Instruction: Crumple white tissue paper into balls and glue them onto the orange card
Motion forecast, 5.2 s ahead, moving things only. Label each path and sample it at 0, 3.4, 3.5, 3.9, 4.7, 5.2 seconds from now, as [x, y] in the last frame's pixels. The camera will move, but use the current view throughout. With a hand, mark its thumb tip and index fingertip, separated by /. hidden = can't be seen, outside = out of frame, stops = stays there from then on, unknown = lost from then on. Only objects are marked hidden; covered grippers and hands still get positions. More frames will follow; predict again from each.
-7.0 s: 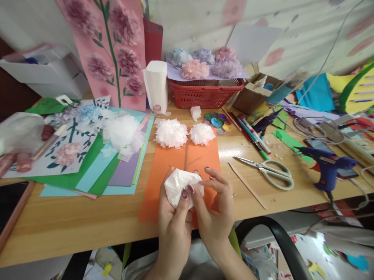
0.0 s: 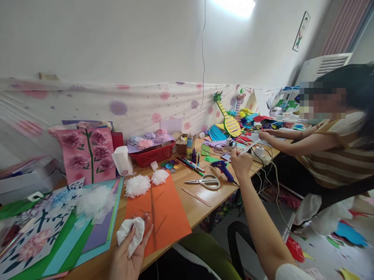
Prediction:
crumpled white tissue: [131, 233] hidden [139, 249] [104, 247] [108, 249] [107, 250]
blue hot glue gun: [222, 168] [172, 176] [176, 167] [166, 173] [169, 175] [170, 175]
long translucent glue stick: [248, 149] [211, 209] [218, 165] [198, 151] [179, 151] [181, 151]
right hand: [234, 149]/[230, 158] [170, 183]/[171, 182] [171, 177]/[173, 179] [160, 181]/[167, 182] [158, 179]/[170, 185] [159, 179]/[173, 185]

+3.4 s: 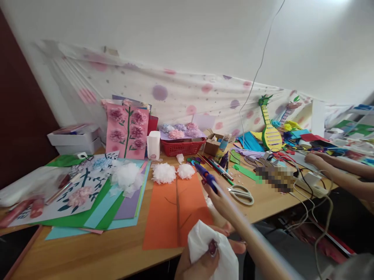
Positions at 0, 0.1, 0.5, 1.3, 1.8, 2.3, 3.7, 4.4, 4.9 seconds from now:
crumpled white tissue: hidden [175, 245] [133, 223] [136, 226] [136, 227] [136, 227] [136, 226] [219, 151] [199, 151]
blue hot glue gun: [206, 177] [212, 168] [203, 171] [201, 173] [201, 174] [201, 173] [199, 172] [208, 167] [200, 168]
long translucent glue stick: [252, 230] [275, 183] [253, 160] [219, 152] [221, 152] [222, 152] [220, 148] [220, 140] [210, 144]
right hand: [204, 184]/[203, 182] [206, 177]/[205, 180] [196, 178]/[201, 181] [189, 175]/[199, 184] stops

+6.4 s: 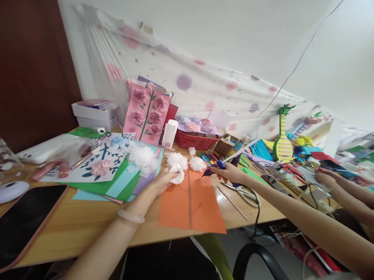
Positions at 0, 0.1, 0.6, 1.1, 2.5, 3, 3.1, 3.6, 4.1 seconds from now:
crumpled white tissue: [176, 174] [176, 175] [175, 174] [176, 174] [212, 202] [177, 184] [176, 184] [175, 182] [175, 181]
left hand: [180, 166]/[182, 166] [180, 165]/[182, 166] [179, 167]/[180, 168] [182, 175]/[181, 170] [216, 207]/[217, 208] [182, 189]/[182, 189] [182, 189]/[182, 188] [180, 187]/[182, 186] [181, 185]/[182, 184]

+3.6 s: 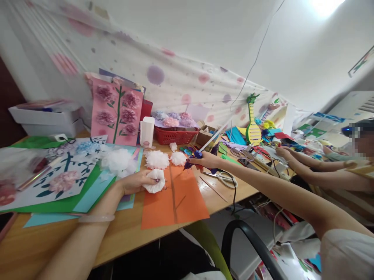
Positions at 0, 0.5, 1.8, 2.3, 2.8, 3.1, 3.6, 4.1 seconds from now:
crumpled white tissue: [155, 180] [155, 180] [199, 147] [157, 181] [153, 182] stops
left hand: [161, 185]/[163, 183] [161, 183]/[164, 182] [200, 149]/[206, 145] [163, 186]/[164, 185] [159, 185]/[162, 183] stops

